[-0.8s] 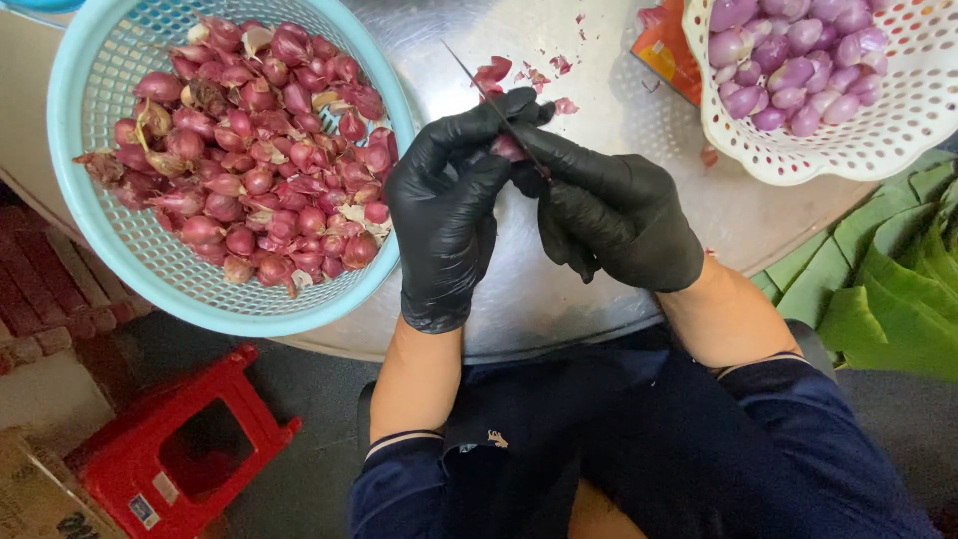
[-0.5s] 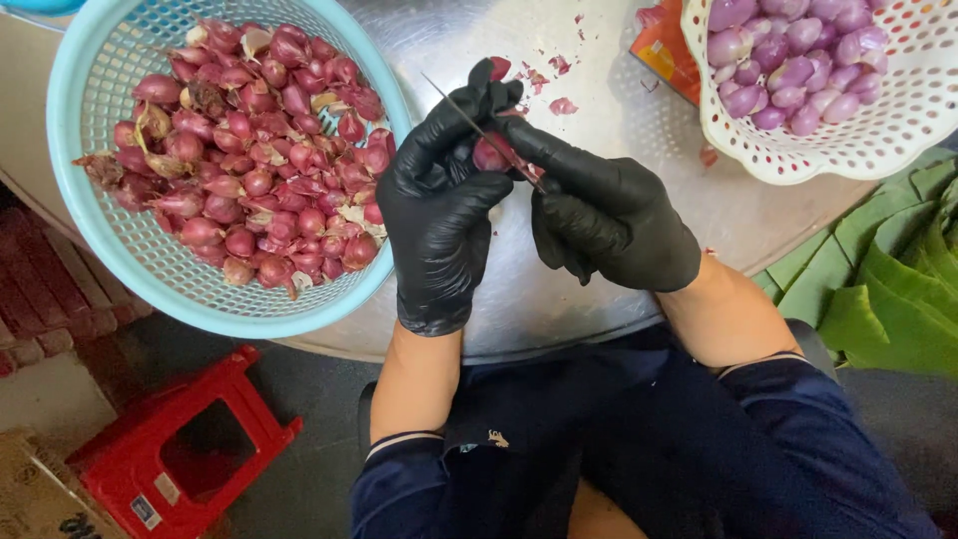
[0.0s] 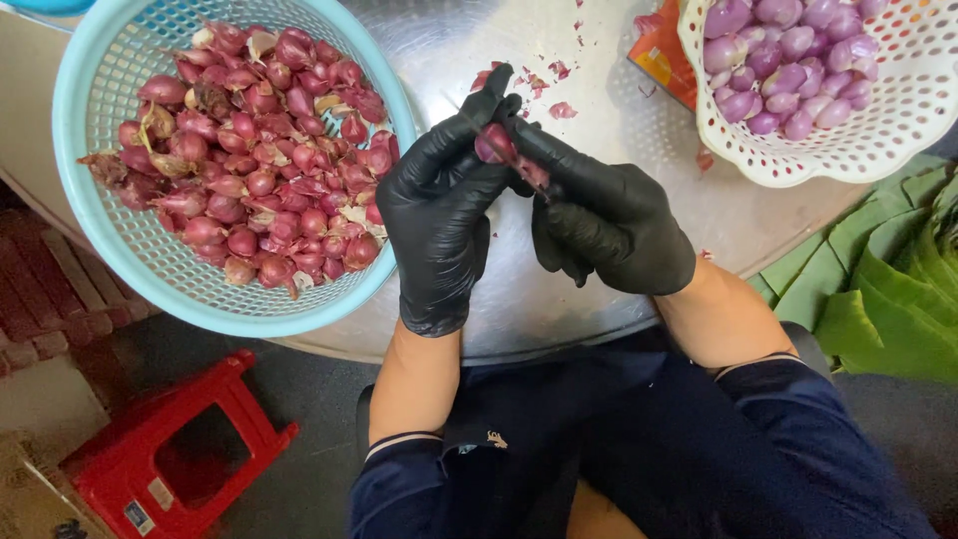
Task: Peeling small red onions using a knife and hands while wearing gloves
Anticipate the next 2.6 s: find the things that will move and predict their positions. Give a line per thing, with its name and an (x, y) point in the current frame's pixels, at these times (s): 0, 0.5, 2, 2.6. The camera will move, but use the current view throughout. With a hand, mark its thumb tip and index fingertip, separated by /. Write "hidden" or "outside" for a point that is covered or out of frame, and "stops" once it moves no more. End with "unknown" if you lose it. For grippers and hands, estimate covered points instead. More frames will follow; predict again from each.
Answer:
small paring knife: (512, 162) (504, 156) (515, 141) (585, 82)
left hand: (509, 156)/(483, 111) (518, 172)/(496, 134) (502, 149)/(489, 109) (478, 149)/(476, 106)
right hand: (552, 212)/(523, 132) (543, 201)/(518, 145) (551, 197)/(530, 145) (594, 135)/(570, 66)

